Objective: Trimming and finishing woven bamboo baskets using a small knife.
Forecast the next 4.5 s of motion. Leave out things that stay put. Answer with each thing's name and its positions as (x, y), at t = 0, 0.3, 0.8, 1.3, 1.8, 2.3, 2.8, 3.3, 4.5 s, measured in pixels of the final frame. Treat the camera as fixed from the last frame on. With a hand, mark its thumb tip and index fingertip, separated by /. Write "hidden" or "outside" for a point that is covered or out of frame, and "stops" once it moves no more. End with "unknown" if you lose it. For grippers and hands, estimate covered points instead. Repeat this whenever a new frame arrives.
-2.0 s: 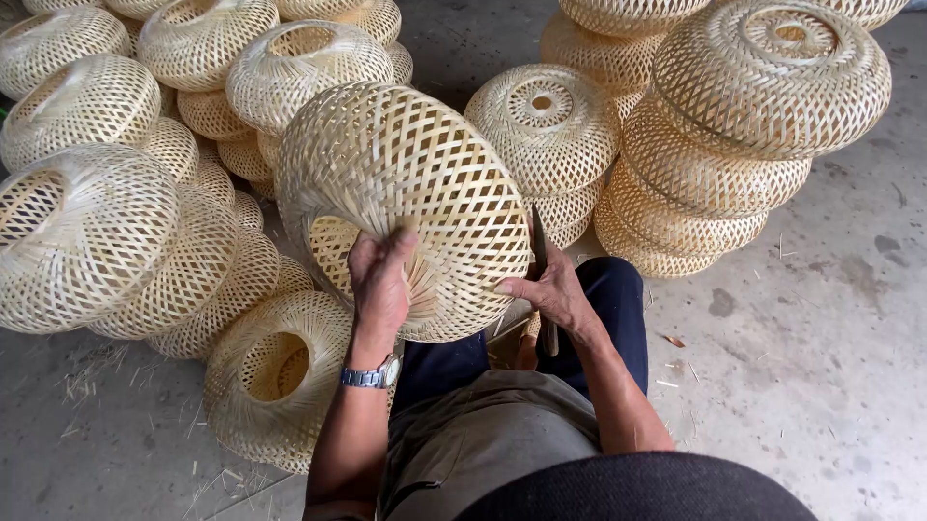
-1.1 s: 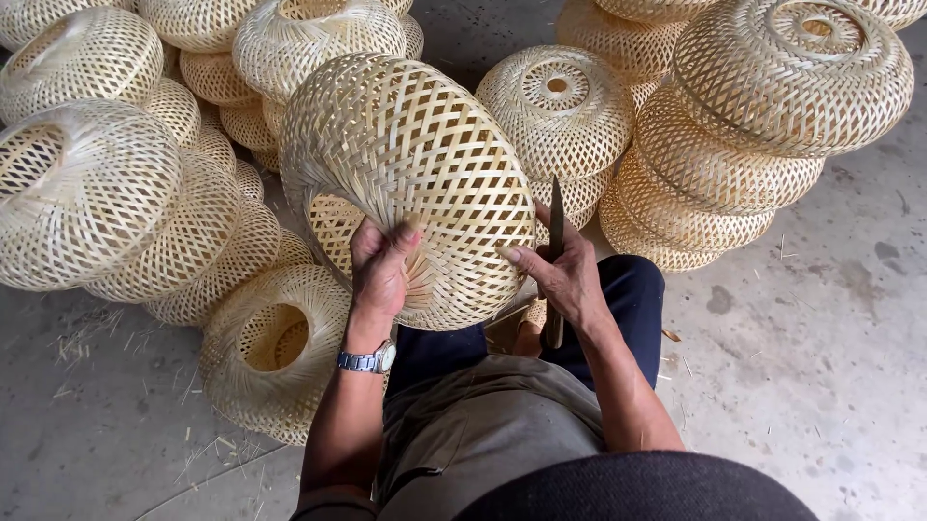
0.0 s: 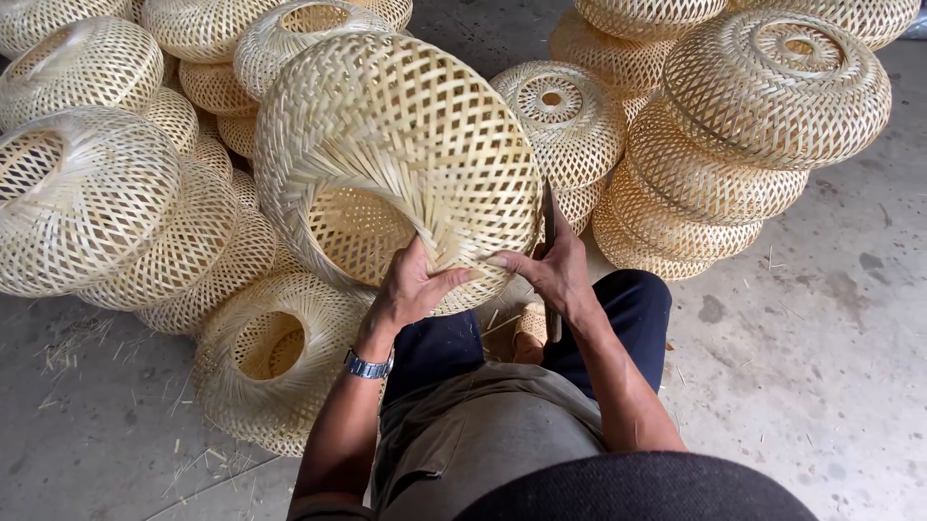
round woven bamboo basket: (398, 174) (398, 185) (373, 183) (368, 176) (396, 178) (403, 184) (403, 189) (409, 191) (404, 201)
small knife with wooden handle: (550, 260) (547, 272) (571, 269) (556, 254) (554, 256) (551, 264) (556, 265) (545, 269) (529, 288)
left hand: (470, 273)/(455, 225) (365, 219)/(382, 216) (410, 199)/(395, 168) (431, 220)/(425, 190) (430, 245)/(427, 195) (432, 233)/(427, 209) (428, 206)/(424, 185) (436, 213)/(427, 197) (421, 217)/(421, 182)
right hand: (495, 263)/(545, 184) (494, 276)/(544, 206) (539, 242)/(565, 197) (507, 238)/(539, 192) (498, 255)/(542, 187) (492, 269)/(541, 196) (498, 263)/(518, 230) (489, 267)/(509, 236) (514, 294)/(519, 248)

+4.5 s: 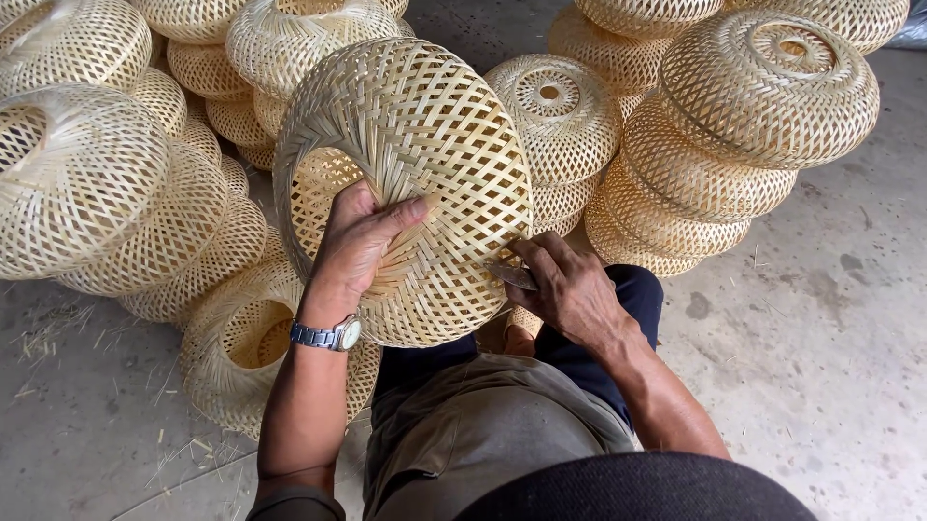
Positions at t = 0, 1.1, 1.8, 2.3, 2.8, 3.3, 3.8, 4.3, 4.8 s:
round woven bamboo basket: (403, 191) (407, 189) (408, 184) (408, 182) (407, 178) (407, 143) (423, 154) (426, 171) (424, 171)
small knife with wooden handle: (524, 281) (538, 276) (560, 263) (554, 272) (554, 264) (577, 258) (561, 268) (559, 274) (543, 262)
left hand: (420, 206)/(420, 173) (427, 219)/(425, 187) (430, 225)/(425, 196) (431, 229)/(421, 202) (431, 240)/(423, 206) (447, 266)/(448, 223) (465, 269)/(465, 226) (393, 210)/(392, 233) (454, 195)/(435, 168)
right hand: (509, 287)/(516, 241) (494, 276)/(506, 243) (498, 267)/(537, 237) (496, 274)/(520, 244) (498, 272)/(526, 227) (528, 264)/(582, 185) (510, 264)/(554, 195) (508, 271)/(551, 203) (499, 256)/(524, 222)

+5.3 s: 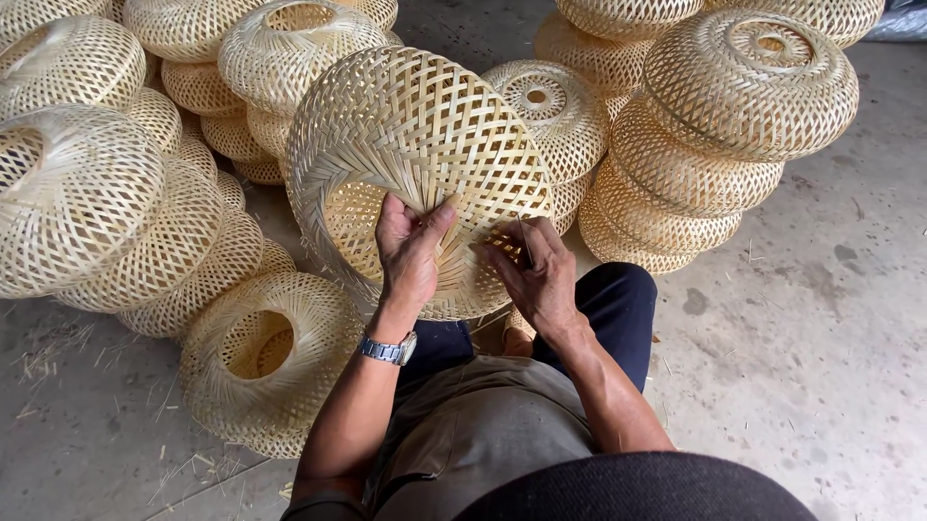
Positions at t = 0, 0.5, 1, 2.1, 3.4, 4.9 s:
round woven bamboo basket: (419, 182) (411, 166) (405, 177) (374, 175) (377, 147) (395, 147)
small knife with wooden handle: (524, 260) (586, 245) hidden (556, 261) (562, 268) (563, 267)
left hand: (448, 210)/(429, 181) (434, 214)/(412, 166) (443, 220)/(420, 169) (395, 223)/(376, 174) (438, 263)/(425, 196) (463, 259)/(440, 230)
right hand: (484, 252)/(498, 228) (542, 231)/(552, 209) (512, 241)/(522, 212) (542, 257)/(538, 226) (506, 265)/(549, 175) (503, 240)/(560, 162)

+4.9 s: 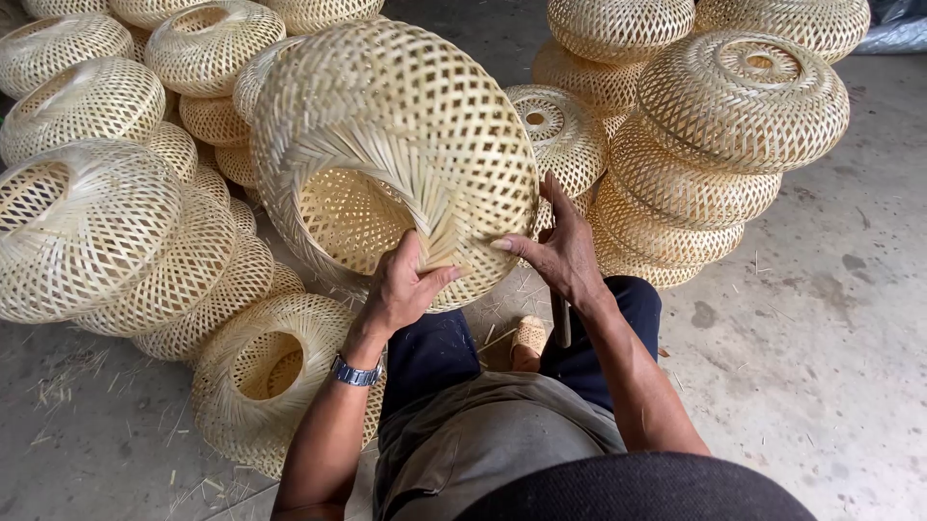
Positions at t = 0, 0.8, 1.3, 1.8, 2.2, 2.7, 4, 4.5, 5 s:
round woven bamboo basket: (394, 165) (403, 192) (413, 197) (393, 183) (375, 173) (373, 181) (386, 195) (379, 177) (382, 189)
small knife with wooden handle: (558, 275) (540, 297) (546, 297) (538, 299) (550, 327) (536, 333) (573, 317) (556, 311) (533, 301)
left hand: (461, 270)/(438, 242) (396, 234)/(397, 222) (373, 216)/(371, 200) (376, 226)/(363, 203) (382, 235)/(354, 205) (378, 242)/(355, 220) (343, 229)/(338, 218) (370, 228)/(353, 204) (365, 194)/(360, 184)
right hand: (499, 250)/(552, 175) (477, 284)/(534, 207) (522, 284)/(532, 226) (504, 285)/(526, 220) (511, 275)/(514, 225) (520, 275)/(521, 219) (577, 239)/(574, 237) (527, 264)/(528, 240) (493, 266)/(508, 221)

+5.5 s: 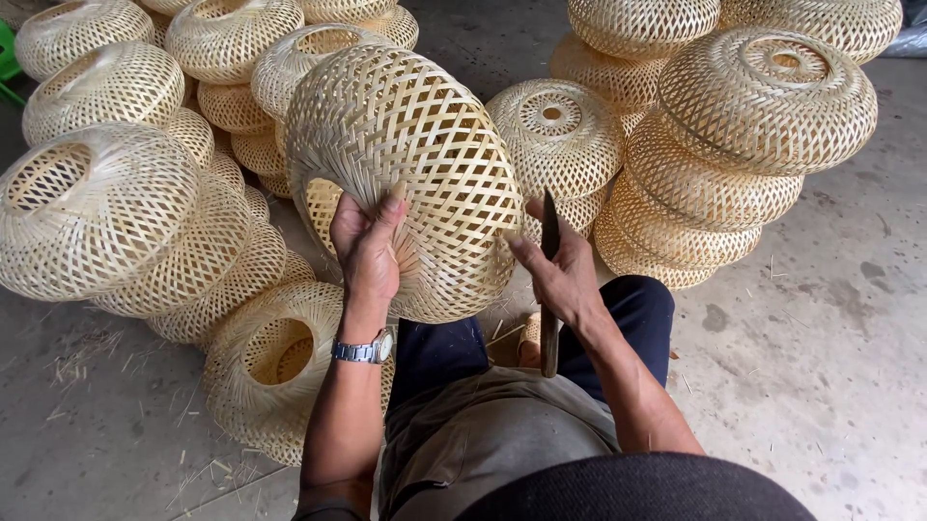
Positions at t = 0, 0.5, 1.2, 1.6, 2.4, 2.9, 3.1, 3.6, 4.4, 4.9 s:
round woven bamboo basket: (404, 184) (394, 173) (379, 144) (389, 176) (374, 138) (383, 136) (404, 164) (422, 192) (417, 204) (370, 166)
small knife with wooden handle: (549, 282) (539, 289) (560, 284) (558, 284) (559, 282) (575, 269) (576, 267) (566, 287) (556, 302) (569, 315)
left hand: (395, 200)/(385, 178) (416, 211)/(393, 176) (406, 215)/(366, 153) (381, 182)/(375, 171) (404, 204)/(386, 150) (459, 241)/(454, 197) (475, 268)/(474, 228) (481, 293)/(483, 270) (350, 192)/(364, 177) (397, 174)/(402, 160)
right hand: (513, 241)/(537, 205) (505, 245)/(516, 200) (530, 240)/(551, 202) (514, 250)/(537, 213) (521, 249)/(532, 222) (528, 241)/(569, 182) (524, 251)/(573, 182) (511, 263)/(563, 202) (505, 286)/(569, 220) (543, 269)/(572, 240)

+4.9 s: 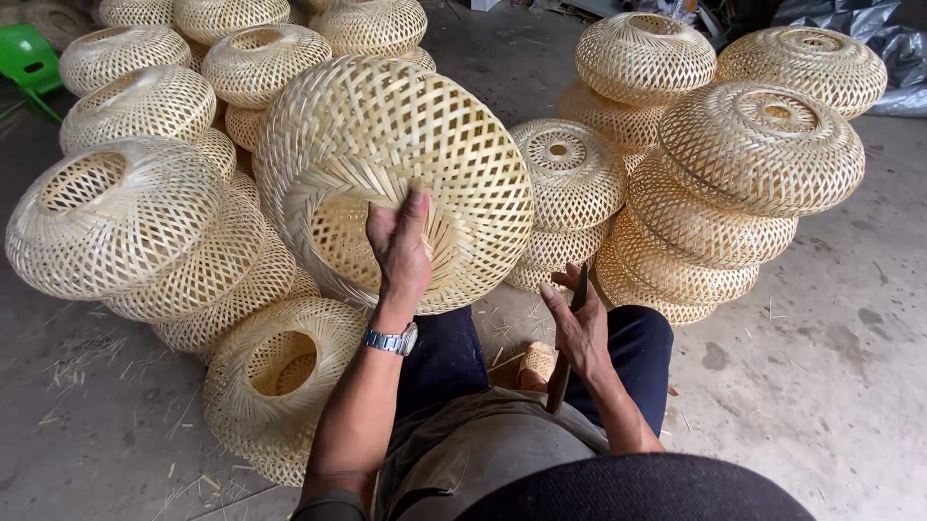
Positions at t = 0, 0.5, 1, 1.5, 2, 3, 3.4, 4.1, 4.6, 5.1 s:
round woven bamboo basket: (392, 184) (384, 176) (402, 187) (394, 185) (392, 194) (395, 178) (414, 159) (426, 176) (430, 164) (527, 145)
small knife with wooden handle: (569, 336) (573, 329) hidden hidden hidden (561, 329) (561, 298) (560, 314) (536, 348) (537, 321)
left hand: (417, 192)/(422, 180) (439, 216)/(423, 174) (465, 247)/(448, 200) (480, 256)/(473, 228) (485, 269)/(478, 242) (486, 257)/(468, 238) (490, 233)/(478, 202) (492, 246)/(479, 230) (488, 249)/(475, 245) (523, 281)/(502, 264)
right hand: (546, 290)/(573, 265) (573, 272)/(560, 248) (520, 258)/(536, 208) (543, 250)/(546, 212) (533, 248)/(542, 213) (554, 257)/(540, 247) (540, 241)/(537, 224) (553, 253)/(546, 239) (528, 323)/(516, 323) (526, 247)/(499, 258)

